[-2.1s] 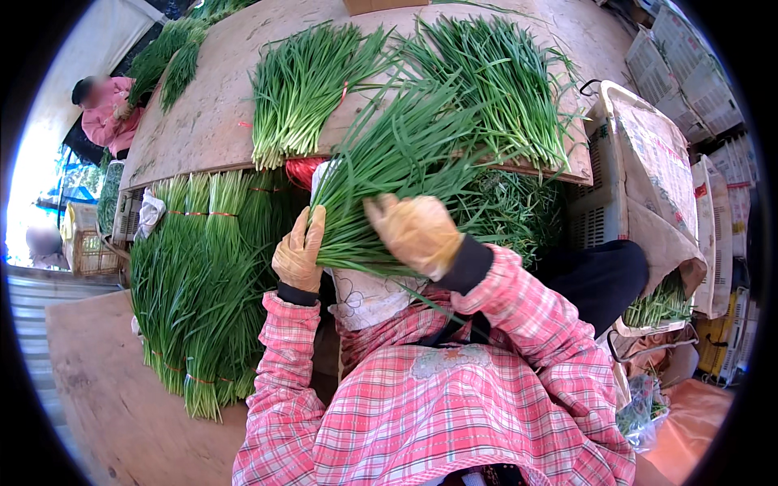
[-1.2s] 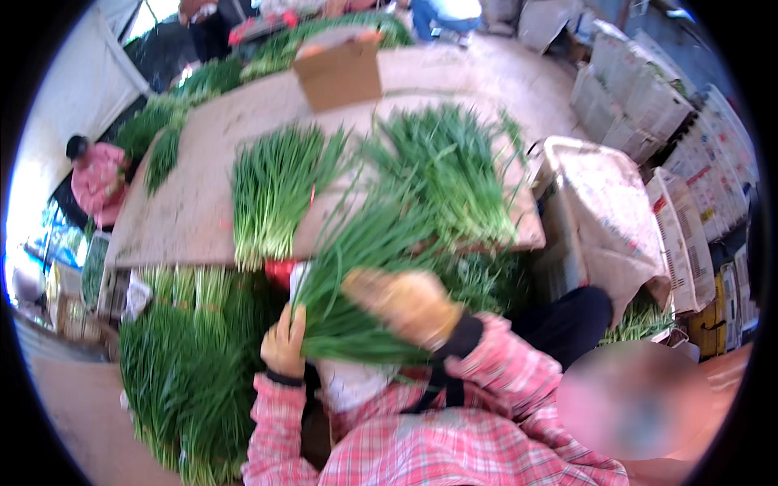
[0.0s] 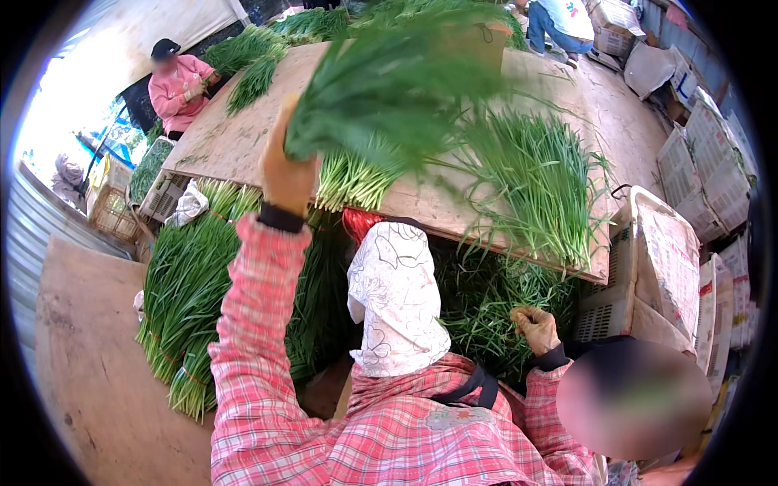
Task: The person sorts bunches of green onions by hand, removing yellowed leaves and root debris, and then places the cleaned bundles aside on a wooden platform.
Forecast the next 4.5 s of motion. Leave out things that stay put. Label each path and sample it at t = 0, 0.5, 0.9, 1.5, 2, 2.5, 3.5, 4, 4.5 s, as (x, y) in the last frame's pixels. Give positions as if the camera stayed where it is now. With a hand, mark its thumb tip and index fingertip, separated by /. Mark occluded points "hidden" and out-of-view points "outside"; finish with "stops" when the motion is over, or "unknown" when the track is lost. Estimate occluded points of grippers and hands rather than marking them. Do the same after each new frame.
handful of cleaned green onions: (383, 91) (366, 129) (357, 141) hidden hidden hidden hidden hidden hidden
pile of cleaned green onions: (362, 170) (362, 170) (362, 170) (362, 170) (362, 170) (362, 170) (362, 170) (362, 170) (362, 139)
left hand: (317, 142)/(293, 106) (351, 176)/(323, 152) (321, 168)/(310, 161) (324, 164)/(321, 164) (348, 142)/(317, 130) (383, 180)/(340, 147) (385, 182)/(346, 147) (382, 176)/(344, 148) (338, 157)/(322, 150)
right hand: (517, 316)/(514, 312) (513, 321)/(508, 319) (508, 323)/(503, 321) (502, 328)/(499, 325) (480, 296)/(476, 296) (425, 149)/(419, 151) (426, 177)/(429, 179) (478, 316)/(480, 316) (444, 219)/(446, 205)

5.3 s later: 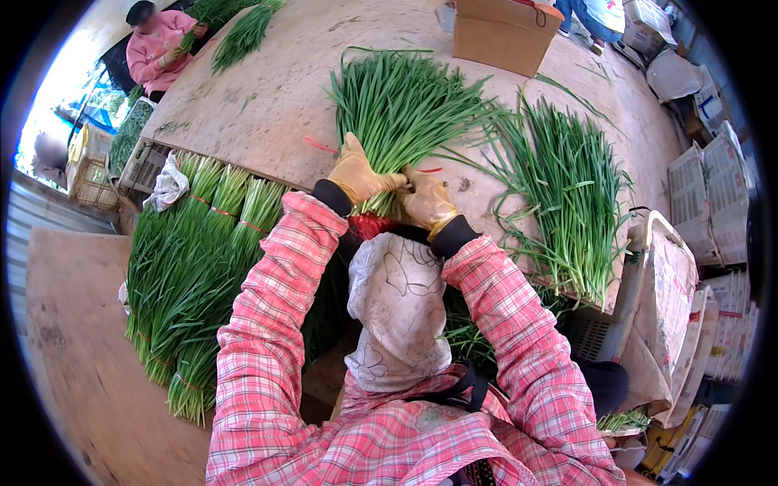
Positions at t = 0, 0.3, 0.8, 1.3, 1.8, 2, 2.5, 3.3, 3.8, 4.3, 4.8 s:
pile of unsorted green onions: (569, 192) (569, 192) (569, 192) (569, 192) (575, 200) (564, 194) (574, 204) (539, 176) (627, 238) stops
handful of unsorted green onions: hidden hidden hidden hidden hidden hidden hidden (685, 247) (618, 299) (579, 310) (710, 287)
left hand: (395, 180)/(344, 134) (392, 184)/(342, 135) (359, 153)/(324, 136) (431, 216)/(434, 203) (551, 236)/(543, 225) (543, 235)/(539, 224) (549, 241)/(538, 219) (527, 220)/(514, 199) (550, 349)/(552, 328) (575, 344)/(572, 334) (635, 332)/(646, 285)
right hand: (399, 185)/(404, 171) (437, 191)/(438, 184) (432, 169)/(428, 167) (602, 293)/(605, 291) (573, 254)/(566, 250) (555, 259)/(550, 254) (574, 258)/(570, 254) (661, 330)/(667, 300) (599, 358)/(599, 331) (554, 365)/(561, 351) (660, 309)/(670, 295)

